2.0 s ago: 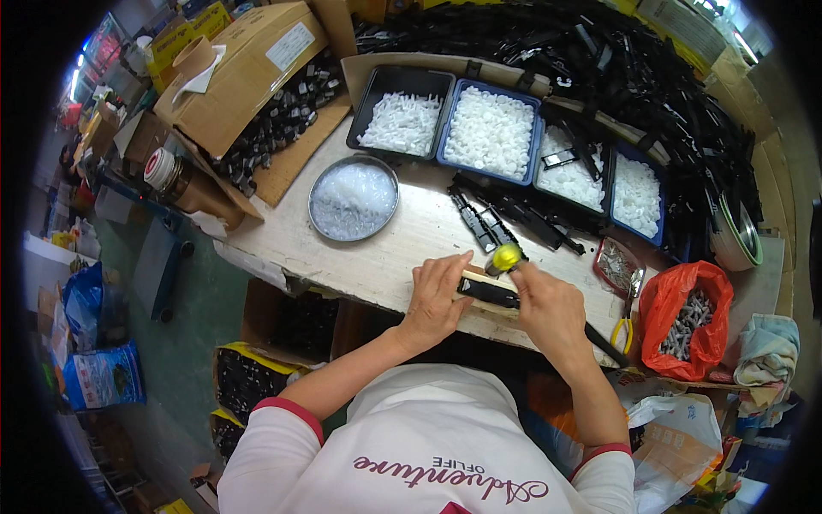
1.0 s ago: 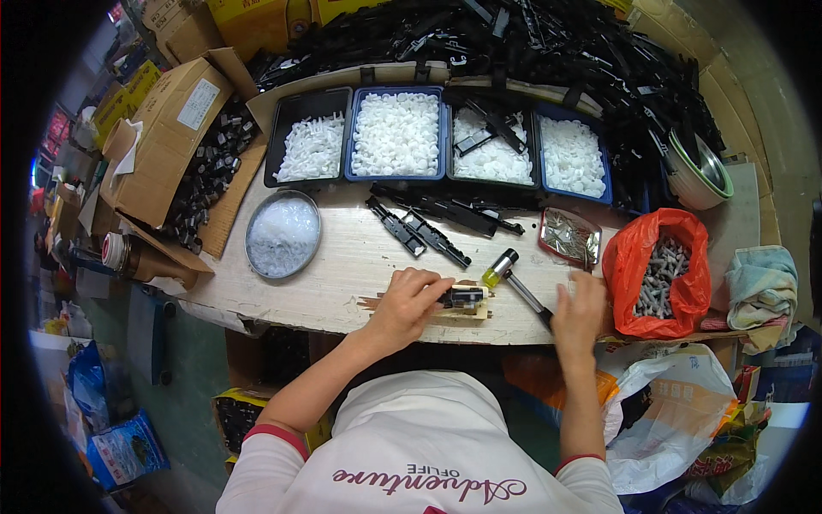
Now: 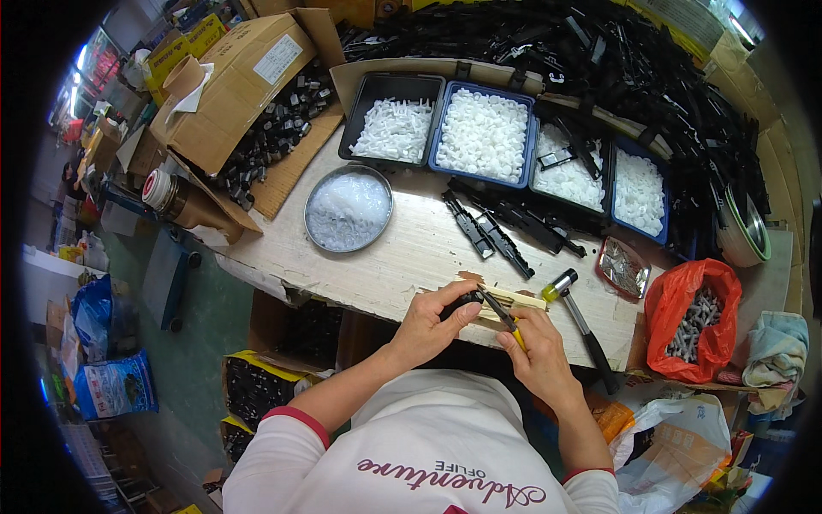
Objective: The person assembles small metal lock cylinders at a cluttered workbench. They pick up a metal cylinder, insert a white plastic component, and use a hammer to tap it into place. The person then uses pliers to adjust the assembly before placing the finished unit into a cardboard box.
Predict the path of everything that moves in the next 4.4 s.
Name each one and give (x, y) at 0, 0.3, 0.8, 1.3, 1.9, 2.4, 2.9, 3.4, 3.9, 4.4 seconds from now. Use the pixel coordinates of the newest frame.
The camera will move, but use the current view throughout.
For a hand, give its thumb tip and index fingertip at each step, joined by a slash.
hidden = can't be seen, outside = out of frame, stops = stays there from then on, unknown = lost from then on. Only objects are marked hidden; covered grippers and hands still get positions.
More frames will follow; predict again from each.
yellow-handled pliers: (506, 320) (497, 330) (561, 314) (624, 311) stops
assembled black plastic unit: (460, 302) (431, 343) (328, 319) hidden hidden hidden hidden hidden hidden hidden
black plastic casing half with metal strip: (560, 158) (560, 158) (560, 158) (560, 158) (560, 158) (560, 158) (560, 158) (593, 128) (499, 244) (486, 303)
left hand: (479, 308)/(480, 290) (464, 312)/(474, 313) (331, 329)/(321, 301) (301, 123)/(284, 110) (308, 100)/(298, 91) (311, 159)/(304, 148) (281, 204)/(284, 184) (286, 216)/(279, 199) (304, 242)/(297, 225) (297, 240)/(293, 228)
right hand: (499, 337)/(512, 329) (496, 348)/(508, 339) (548, 312)/(558, 311) (617, 321)/(626, 326) (619, 316)/(628, 322) (614, 323)/(626, 323) (581, 202)/(577, 192) (579, 141)/(585, 119) (527, 292)/(523, 266) (476, 320)/(471, 293)

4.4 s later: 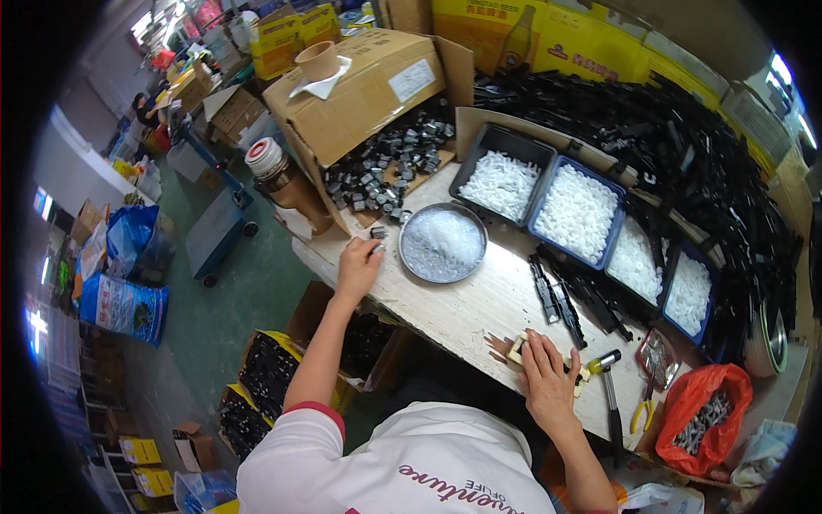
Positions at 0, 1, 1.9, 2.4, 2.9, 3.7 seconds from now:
black plastic casing half with metal strip: (542, 361) (547, 360) (562, 365) stops
small grey metal block: (378, 249) (528, 351) stops
small white plastic wheel: hidden hidden (564, 221) (568, 242) (560, 334) (551, 342)
left hand: (380, 253)/(379, 241) (531, 347)/(533, 344) (569, 230)/(568, 217) (568, 240)/(572, 235) (558, 327)/(565, 321) (553, 345)/(562, 330)
right hand: (523, 374)/(527, 349) (553, 359)/(553, 350) (655, 350)/(655, 348) (657, 342)/(654, 336) (589, 335)/(591, 328) (565, 337)/(570, 330)

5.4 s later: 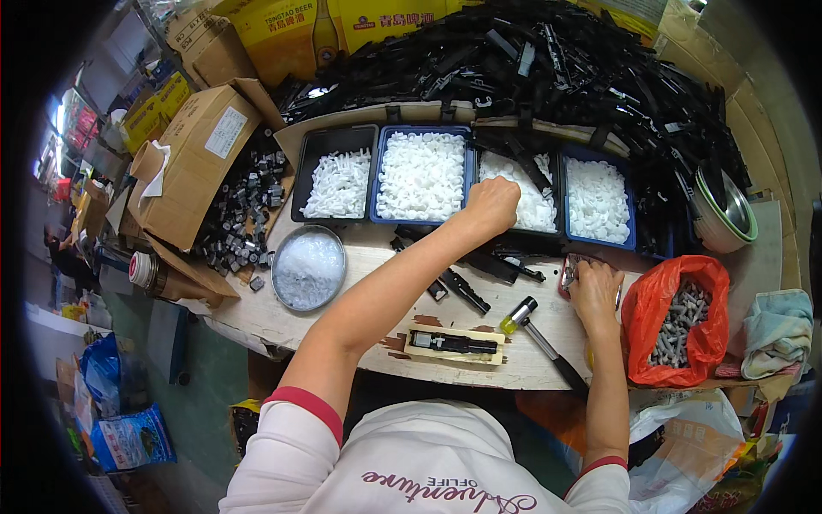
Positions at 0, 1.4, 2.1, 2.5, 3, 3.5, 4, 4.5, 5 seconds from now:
small white plastic lever: (511, 190) (471, 323) (448, 338) (450, 341) hidden hidden hidden hidden hidden
small white plastic catch: hidden hidden hidden hidden hidden hidden (583, 208) (536, 271) (487, 328)
left hand: (506, 209)/(501, 205) (464, 326)/(465, 320) (440, 344)/(445, 330) (450, 354)/(451, 333) (484, 333)/(482, 319) (583, 227)/(576, 218) (582, 217)/(582, 210) (540, 269)/(536, 265) (482, 324)/(483, 316)
right hand: (579, 282)/(581, 273) (476, 311)/(477, 303) (461, 345)/(461, 340) (467, 349)/(461, 341) (559, 302)/(565, 291) (571, 325)/(582, 316) (599, 308)/(607, 306) (579, 279)/(578, 274) (549, 305)/(551, 303)

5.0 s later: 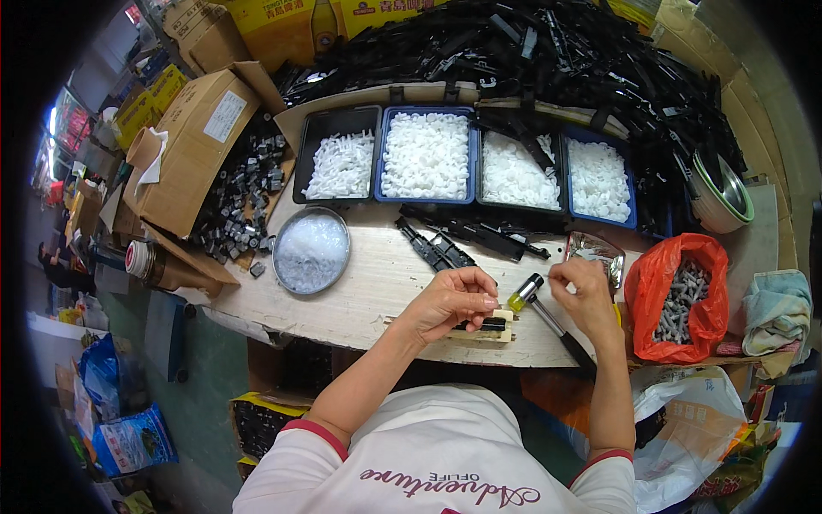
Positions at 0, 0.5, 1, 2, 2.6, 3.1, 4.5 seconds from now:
black plastic casing half with metal strip: (471, 324) (471, 324) (471, 324) (457, 321) (467, 322) (467, 322) (448, 323)
small white plastic catch: (496, 305) (477, 319) (474, 325) (454, 320) hidden hidden hidden
left hand: (491, 300)/(491, 293) (468, 322)/(476, 314) (469, 327)/(474, 321) (448, 324)/(447, 315) (461, 328)/(461, 319) (464, 331)/(467, 321) (331, 135)/(328, 133)
right hand: (555, 282)/(557, 280) (502, 322)/(492, 312) (496, 317)/(496, 316) (477, 324)/(477, 318) (523, 303)/(520, 296) (669, 287)/(677, 275) (690, 281)/(690, 273)

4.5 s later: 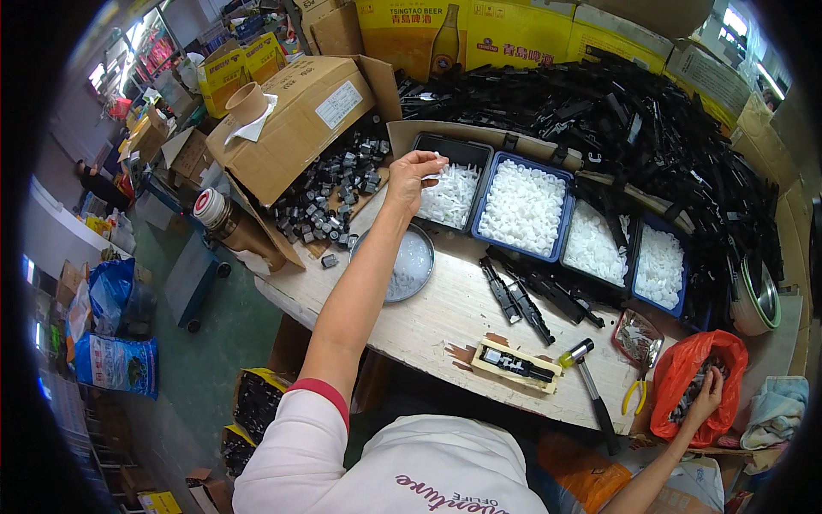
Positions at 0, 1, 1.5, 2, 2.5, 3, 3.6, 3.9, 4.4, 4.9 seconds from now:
black plastic casing cover: (530, 312) (530, 312) (530, 312) (530, 312) (530, 312) (530, 312) (530, 312) (529, 310) (529, 307) (527, 366)
slim white plastic piece: (441, 163) (405, 281) (480, 334) (498, 350) (517, 364) (517, 364) hidden hidden hidden hidden
small grey plastic piece: (710, 370) (656, 359) (506, 344) (512, 357) (545, 372) (535, 370) (531, 371) hidden hidden hidden
left hand: (440, 159)/(438, 156) (404, 283)/(404, 275) (480, 327)/(483, 323) (500, 342)/(502, 339) (515, 373)/(522, 352) (516, 373)/(523, 350) (508, 371)/(513, 370) (511, 374)/(518, 371) (509, 346)/(509, 321) (494, 370)/(517, 359)
right hand: (710, 374)/(712, 367) (656, 372)/(660, 358) (517, 357)/(516, 344) (527, 371)/(526, 358) (554, 386)/(558, 371) (544, 383)/(547, 370) (551, 390)/(541, 377) (520, 323)/(520, 312) (526, 326)/(524, 324) (597, 359)/(593, 356)

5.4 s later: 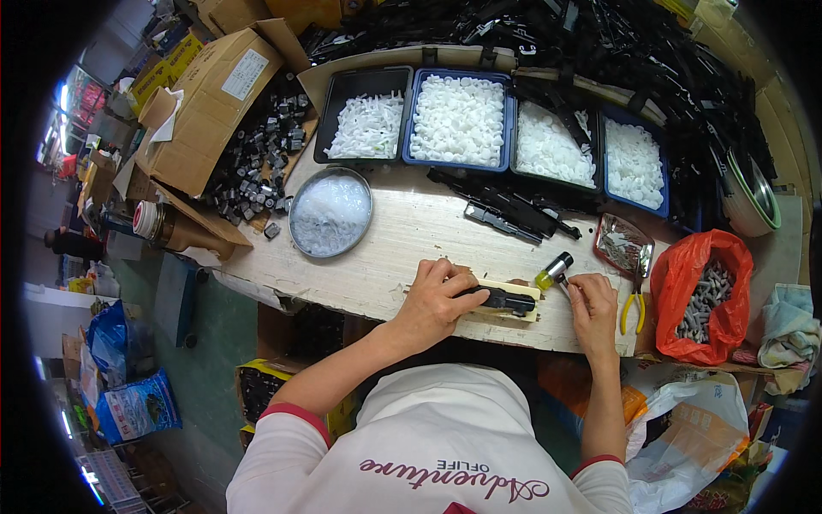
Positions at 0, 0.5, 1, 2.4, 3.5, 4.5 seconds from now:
yellow-faced hammer with black grip: (579, 308) (579, 309) (580, 310) (550, 327) (586, 306) (586, 306)
yellow-handled pliers: (636, 298) (636, 298) (636, 298) (636, 298) (636, 298) (500, 306)
black plastic casing half with metal strip: (495, 302) (494, 302) (494, 301) (483, 293) (504, 300) (447, 294)
black plastic casing cover: (496, 297) (496, 297) (496, 295) (482, 289) (505, 296) (449, 290)
left hand: (458, 308)/(485, 295) (461, 307)/(486, 296) (449, 308)/(488, 297) (453, 297)/(479, 256) (495, 305)/(519, 281) (467, 292)/(475, 277)
right hand: (571, 289)/(571, 284) (563, 296)/(569, 278) (567, 297)/(572, 282) (505, 299)/(517, 303) (597, 294)/(606, 283) (495, 326)/(507, 314)

